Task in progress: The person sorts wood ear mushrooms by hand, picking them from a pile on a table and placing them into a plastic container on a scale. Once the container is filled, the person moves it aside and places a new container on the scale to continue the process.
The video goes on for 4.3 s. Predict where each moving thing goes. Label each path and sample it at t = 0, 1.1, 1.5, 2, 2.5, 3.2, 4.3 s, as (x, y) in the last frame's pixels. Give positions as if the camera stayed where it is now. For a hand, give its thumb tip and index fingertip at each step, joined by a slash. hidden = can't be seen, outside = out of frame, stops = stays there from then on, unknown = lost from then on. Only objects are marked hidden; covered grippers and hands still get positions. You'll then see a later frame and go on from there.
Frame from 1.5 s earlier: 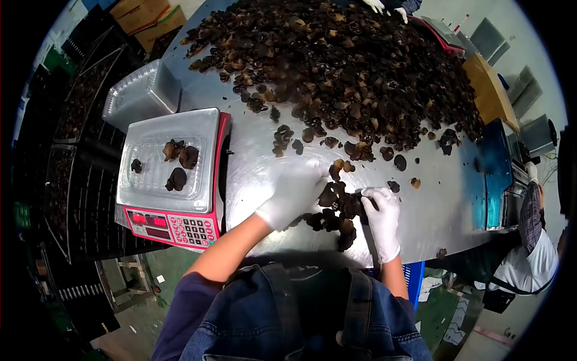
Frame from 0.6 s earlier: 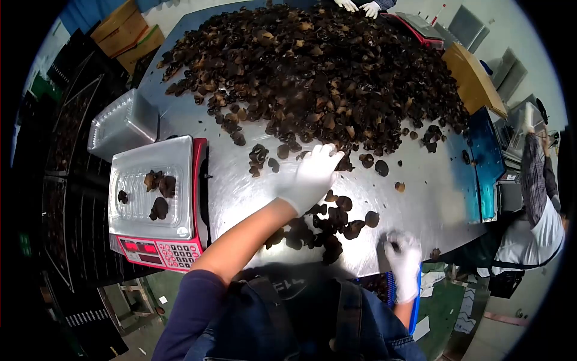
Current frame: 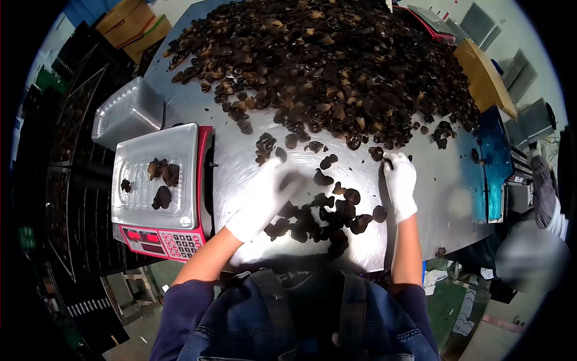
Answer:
handful of wood ear mushrooms: (325, 219) (334, 216) (340, 195) (134, 176) (149, 176) stops
left hand: (290, 186)/(295, 172) (322, 223)/(332, 203) (325, 196)/(324, 191) (132, 189)/(122, 172) (128, 202)/(107, 166) (148, 133)/(146, 126) (272, 157)/(276, 149)
right hand: (384, 165)/(386, 157) (332, 227)/(336, 204) (334, 198)/(337, 184) (133, 188)/(123, 168) (138, 183)/(129, 154) (260, 180)/(252, 172) (342, 155)/(342, 156)

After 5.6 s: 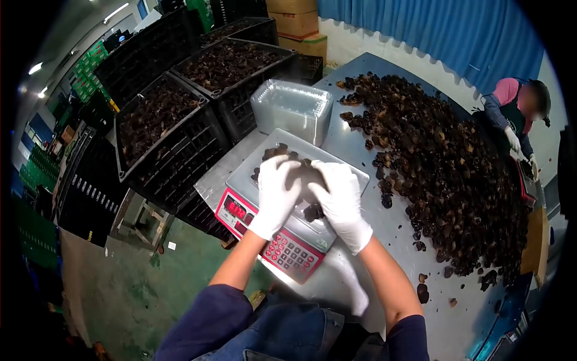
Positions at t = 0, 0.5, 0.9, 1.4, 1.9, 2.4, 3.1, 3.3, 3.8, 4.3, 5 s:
clear plastic container: (298, 185) (298, 185) (298, 185) (298, 185) (298, 185) (298, 185) (364, 217) (426, 265) (461, 341) (466, 343) (466, 343)
left hand: (297, 180)/(296, 166) (257, 171)/(255, 151) (197, 159)/(198, 149) (286, 178)/(300, 154) (300, 182)/(305, 166) (362, 242)/(370, 223) (337, 202)/(318, 180) (404, 261)/(397, 225) (392, 157)/(401, 134) (292, 103)/(294, 104) (313, 193)/(329, 188)
right hand: (310, 188)/(317, 163) (335, 189)/(339, 170) (354, 194)/(354, 177) (352, 202)/(352, 187) (377, 216)/(377, 205) (396, 227)/(396, 214) (412, 231)/(401, 220) (454, 284)/(449, 272) outside/(464, 358) outside (409, 288)/(425, 273)

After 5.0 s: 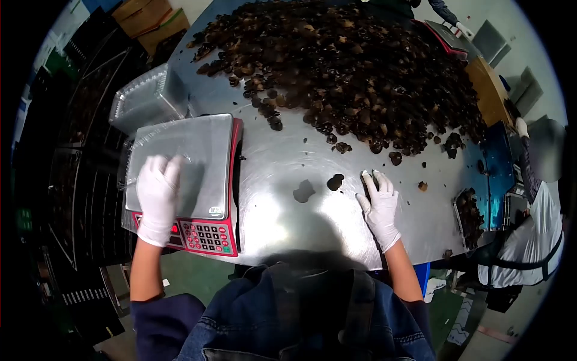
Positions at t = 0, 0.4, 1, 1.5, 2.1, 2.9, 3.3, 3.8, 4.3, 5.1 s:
left hand: (172, 172)/(178, 158) (325, 198)/(326, 176) (177, 152)/(172, 146) (149, 170)/(148, 158) (290, 221)/(299, 195) (339, 160)/(346, 153) (350, 161)/(355, 151) (318, 158)/(284, 131) (308, 153)/(285, 132) (305, 153)/(285, 130)
right hand: (357, 197)/(365, 173) (364, 186)/(366, 177) (284, 156)/(278, 152) (192, 154)/(192, 124) (406, 243)/(430, 237) (423, 214)/(422, 212) (414, 182)/(420, 169) (331, 147)/(328, 130) (322, 133)/(330, 108) (356, 193)/(358, 171)

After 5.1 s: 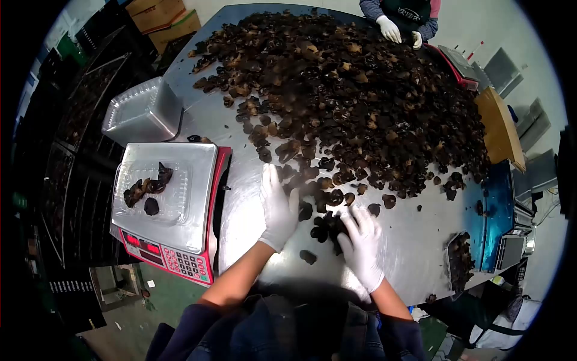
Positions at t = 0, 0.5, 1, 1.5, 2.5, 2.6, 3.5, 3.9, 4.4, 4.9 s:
left hand: (291, 191)/(272, 165) (295, 191)/(274, 166) (312, 237)/(316, 223) (302, 219)/(307, 202) (281, 255)/(284, 241) (280, 257)/(284, 243) (279, 246)/(281, 230) (308, 251)/(311, 226) (330, 221)/(335, 210) (339, 181)/(342, 173)
right hand: (340, 237)/(345, 216) (368, 207)/(371, 198) (364, 219)/(365, 213) (377, 298)/(381, 286) (329, 234)/(331, 222) (329, 234)/(332, 220) (358, 267)/(361, 263) (377, 260)/(387, 243) (369, 208)/(372, 196) (372, 239)/(373, 234)

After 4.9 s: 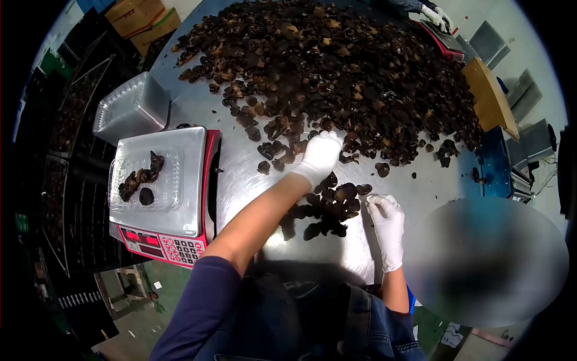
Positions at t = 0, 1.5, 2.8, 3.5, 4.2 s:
handful of wood ear mushrooms: (326, 208) (282, 186) (140, 181) stops
left hand: (330, 153)/(332, 146) (270, 194)/(268, 171) (76, 191)/(84, 175) (165, 238)/(167, 224) (322, 182)/(323, 172)
right hand: (369, 207)/(369, 202) (337, 189)/(338, 179) (173, 194)/(160, 156) (332, 198)/(334, 179) (324, 204)/(328, 195)

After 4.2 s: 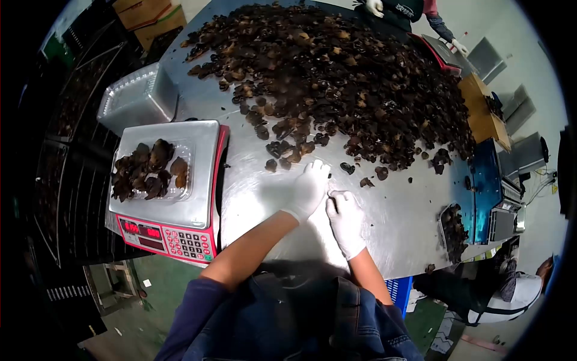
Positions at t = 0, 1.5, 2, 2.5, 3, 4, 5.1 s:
clear plastic container: (153, 171) (153, 171) (153, 171) (209, 164) (403, 227) (437, 242) (427, 237)
left hand: (326, 182)/(328, 173) (110, 179)/(105, 163) (94, 173)/(93, 164) (162, 159)/(162, 148) (390, 202)/(386, 186) (426, 218)/(423, 200) (117, 111)/(122, 106)
right hand: (328, 203)/(332, 195) (170, 146)/(171, 124) (205, 135)/(203, 119) (258, 151)/(252, 146) (432, 248)/(429, 241) (437, 257)/(445, 251) (363, 148)/(380, 130)

